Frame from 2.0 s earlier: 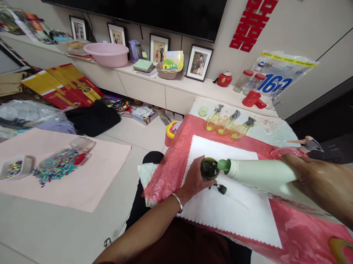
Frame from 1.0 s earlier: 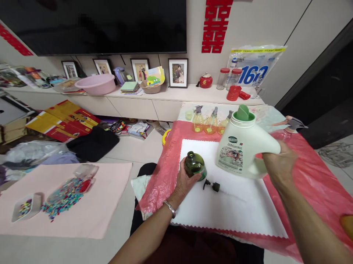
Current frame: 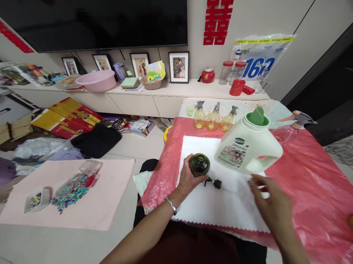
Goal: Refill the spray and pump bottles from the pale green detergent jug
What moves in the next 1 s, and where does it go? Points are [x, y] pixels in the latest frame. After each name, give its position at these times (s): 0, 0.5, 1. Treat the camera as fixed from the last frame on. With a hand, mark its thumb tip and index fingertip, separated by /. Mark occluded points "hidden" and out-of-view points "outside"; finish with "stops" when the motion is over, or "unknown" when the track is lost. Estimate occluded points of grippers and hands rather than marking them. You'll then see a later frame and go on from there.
black pump head with tube: [217, 183] [221, 182] [233, 143]
right hand: [251, 181]/[253, 176] [221, 185]/[219, 178] [225, 149]/[231, 135]

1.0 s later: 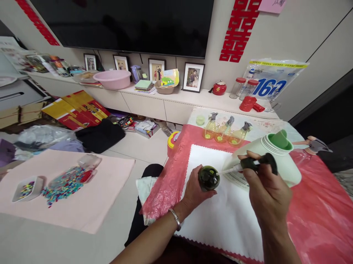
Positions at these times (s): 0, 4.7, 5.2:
left hand: [217, 194]/[201, 167] [191, 139]/[186, 126] [191, 139]/[185, 126]

